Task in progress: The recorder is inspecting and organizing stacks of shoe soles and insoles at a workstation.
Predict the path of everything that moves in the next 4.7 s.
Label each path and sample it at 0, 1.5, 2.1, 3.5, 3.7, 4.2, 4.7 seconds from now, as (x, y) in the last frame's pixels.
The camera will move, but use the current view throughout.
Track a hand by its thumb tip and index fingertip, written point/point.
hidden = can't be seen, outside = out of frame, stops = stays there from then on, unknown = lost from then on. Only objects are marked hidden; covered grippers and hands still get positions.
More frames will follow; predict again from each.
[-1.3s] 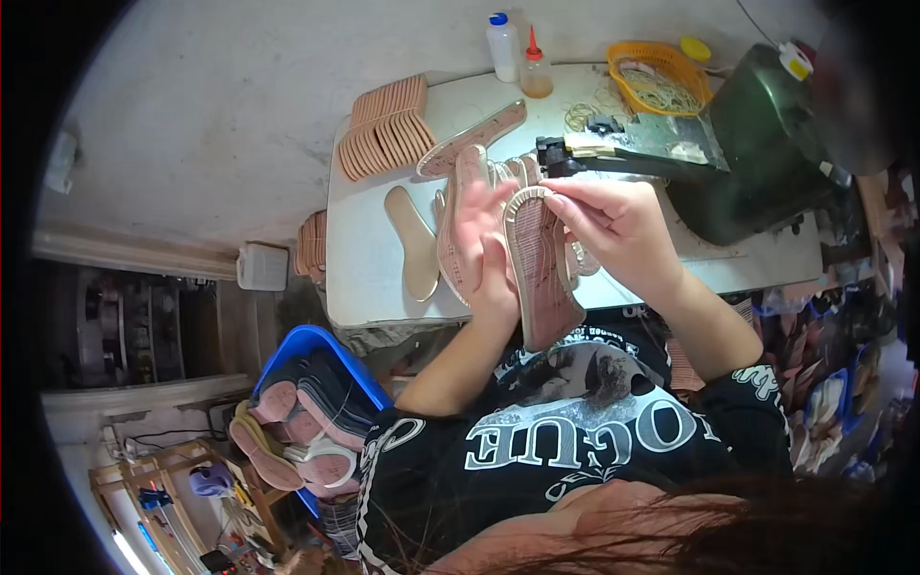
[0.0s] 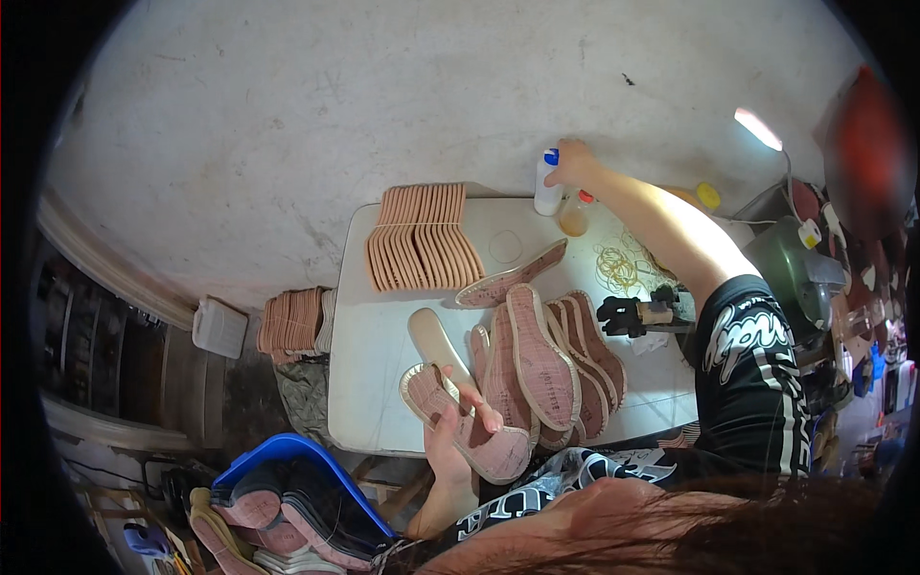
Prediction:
pink insole with gold trim: (466, 424) (607, 444) (604, 442) (535, 417) (565, 425) (622, 447) (639, 451)
white bottle with blue cap: (548, 183) (630, 366) (649, 352) (546, 206) stops
left hand: (442, 410)/(446, 367) (561, 408)/(612, 411) (548, 402)/(610, 411) (471, 392)/(530, 356) (505, 392)/(575, 391) (593, 425)/(624, 361) (608, 421)/(637, 366)
right hand: (551, 184)/(560, 152) (639, 397)/(630, 338) (635, 377)/(631, 322) (557, 288)/(555, 218) (601, 400)/(573, 330) (638, 423)/(642, 359) (654, 426)/(653, 375)

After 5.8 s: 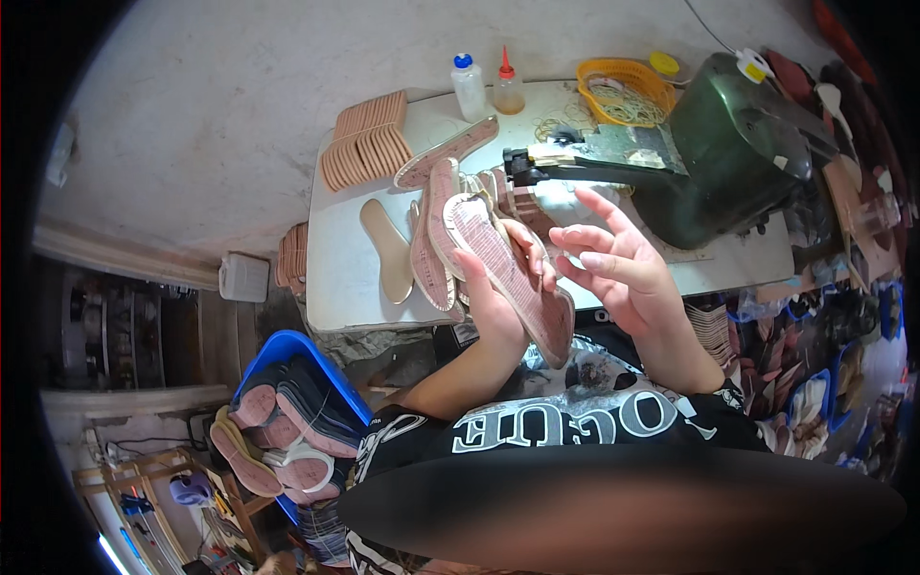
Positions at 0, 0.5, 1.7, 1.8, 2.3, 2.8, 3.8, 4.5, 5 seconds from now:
pink insole with gold trim: (510, 276) (533, 271) (488, 273) (486, 285) (399, 186) (419, 181) (386, 251) (406, 234) (406, 220)
left hand: (444, 254)/(510, 214) (452, 246)/(544, 225) (435, 208)/(506, 220) (470, 272)/(511, 270) (431, 202)/(426, 177) (456, 194)/(438, 173) (417, 258)/(418, 203) (403, 234)/(426, 191) (433, 220)/(447, 190)
right hand: (586, 262)/(578, 196) (608, 252)/(604, 230) (583, 255)/(570, 242) (571, 240)/(554, 234) (519, 251)/(518, 230) (516, 266)/(519, 261) (502, 286)/(507, 219) (528, 272)/(519, 221) (521, 300)/(526, 283)

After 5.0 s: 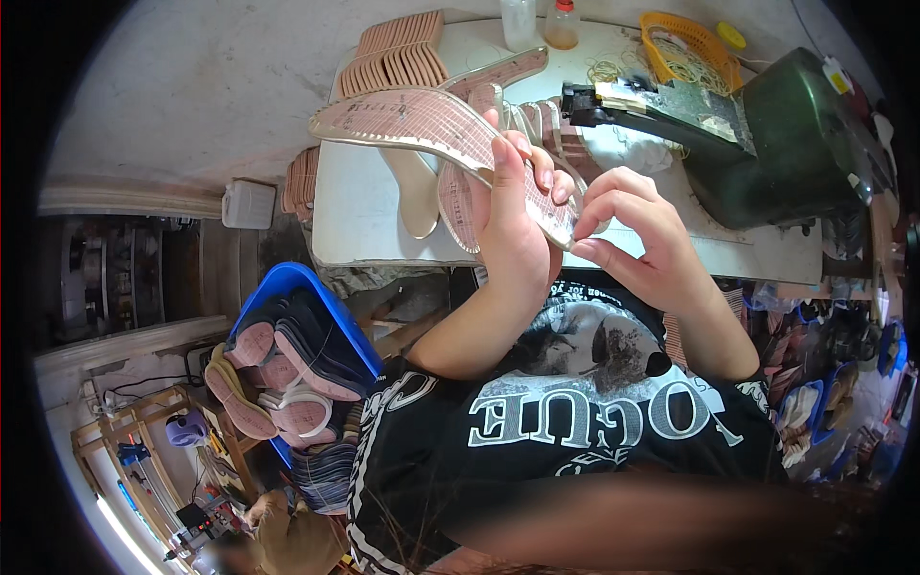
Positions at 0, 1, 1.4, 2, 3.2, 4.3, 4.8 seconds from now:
pink insole with gold trim: (448, 141) (445, 144) (437, 141) (439, 154) (447, 165) (457, 181) (463, 171)
left hand: (485, 145)/(502, 112) (461, 148)/(493, 111) (465, 152)/(489, 115) (470, 170)/(489, 114) (430, 158)/(475, 112) (422, 212)/(488, 109) (424, 180)/(489, 106)
right hand: (576, 255)/(586, 237) (584, 262)/(594, 240) (565, 257)/(576, 242) (563, 275)/(574, 174) (569, 260)/(566, 164) (587, 301)/(580, 143) (581, 288)/(564, 145)

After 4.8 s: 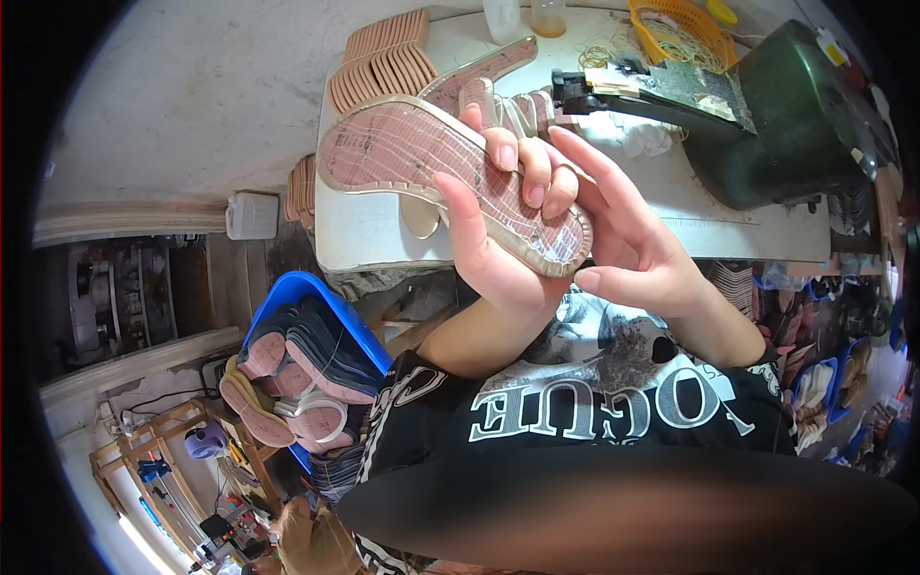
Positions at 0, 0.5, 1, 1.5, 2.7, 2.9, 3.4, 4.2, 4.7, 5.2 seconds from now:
pink insole with gold trim: (453, 172) (457, 171) (443, 179) (441, 186) (487, 156) (489, 154) (503, 160) (463, 140) (453, 157) (472, 127)
left hand: (414, 185)/(474, 104) (422, 177)/(472, 107) (406, 202)/(457, 120) (395, 190)/(451, 118) (473, 166)/(526, 104) (478, 160)/(532, 104) (469, 146)/(536, 108) (506, 151)/(508, 144) (530, 167)/(519, 153) (563, 160)/(546, 140)
right hand: (582, 283)/(556, 137) (571, 274)/(561, 141) (557, 274)/(547, 136) (650, 199)/(636, 158) (697, 164)/(679, 200) (686, 162)/(667, 190) (620, 185)/(617, 185) (610, 201)/(624, 166) (602, 193)/(610, 175) (610, 181)/(607, 180)

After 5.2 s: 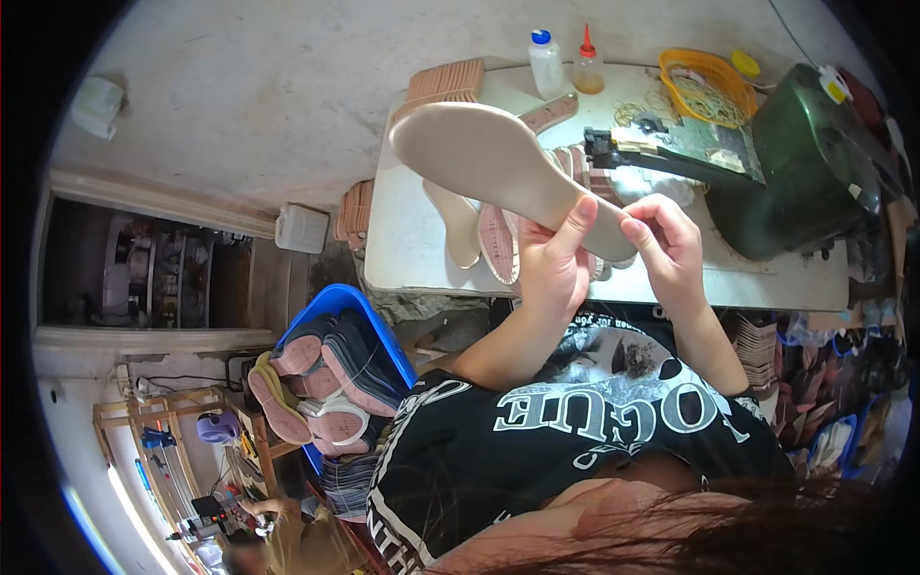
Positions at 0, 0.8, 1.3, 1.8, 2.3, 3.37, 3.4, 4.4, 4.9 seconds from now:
pink insole with gold trim: (515, 172) (613, 223) (637, 221) (650, 210) (614, 202) (575, 232) (582, 222) stops
pink insole with gold trim: (548, 114) (548, 114) (548, 114) (548, 114) (548, 114) (548, 114) (548, 114) (506, 81) (558, 123)
gold-faced insole: (457, 226) (457, 226) (457, 226) (457, 226) (457, 226) (454, 213) (453, 213) (486, 217) (486, 217)
left hand: (584, 204)/(572, 187) (555, 149)/(548, 131) (617, 163)/(602, 191) (618, 150)/(611, 183) (526, 127)/(527, 112) (472, 224)/(438, 211) (473, 223)/(439, 210) (493, 91)/(487, 90) (502, 107)/(496, 110)
right hand: (625, 225)/(624, 224) (607, 256)/(585, 249) (642, 245)/(618, 235) (660, 229)/(630, 214) (615, 196)/(590, 201) (599, 237)/(595, 225) (595, 237)/(592, 227) (645, 205)/(633, 197) (626, 218)/(611, 189)

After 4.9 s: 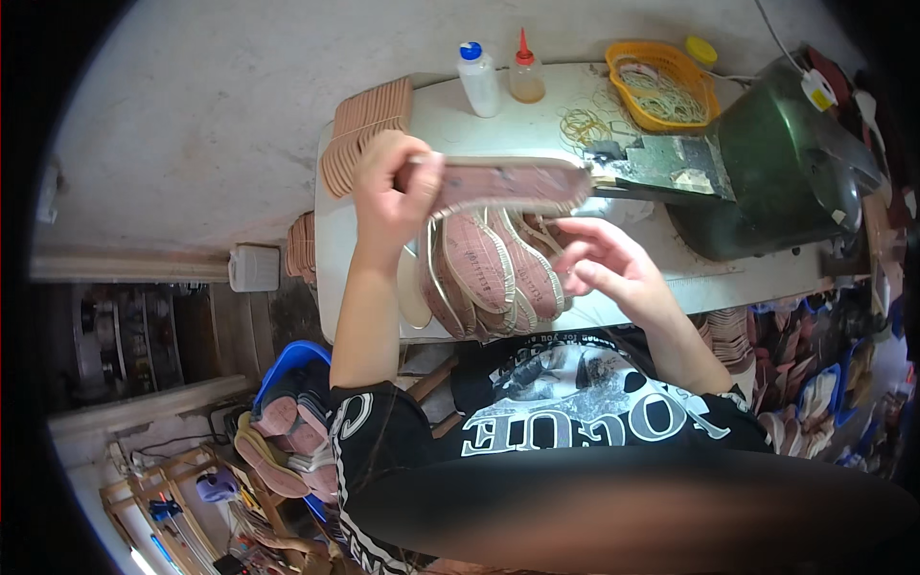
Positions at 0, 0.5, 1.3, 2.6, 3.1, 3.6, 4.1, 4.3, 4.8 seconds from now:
pink insole with gold trim: (496, 184) (546, 161) (541, 154) (491, 203) (470, 260) (381, 249) (390, 242) (401, 256) (421, 269)
gold-faced insole: (413, 290) (413, 290) (413, 290) (413, 290) (413, 290) (413, 290) (408, 266) (406, 260) (435, 263)
pink insole with gold trim: (474, 259) (474, 259) (474, 259) (474, 259) (474, 259) (474, 259) (470, 238) (476, 236) (445, 264)
left hand: (429, 157)/(424, 160) (537, 156)/(515, 133) (550, 146)/(515, 132) (510, 173)/(482, 190) (480, 280)/(460, 258) (362, 232)/(365, 231) (418, 258)/(397, 254) (408, 271)/(397, 263) (440, 280)/(421, 267)
right hand: (582, 269)/(563, 234) (571, 186)/(527, 185) (560, 173)/(513, 188) (553, 184)/(516, 216) (547, 281)/(527, 232) (527, 306)/(531, 230) (493, 283)/(498, 238) (503, 280)/(508, 238) (472, 310)/(475, 274)

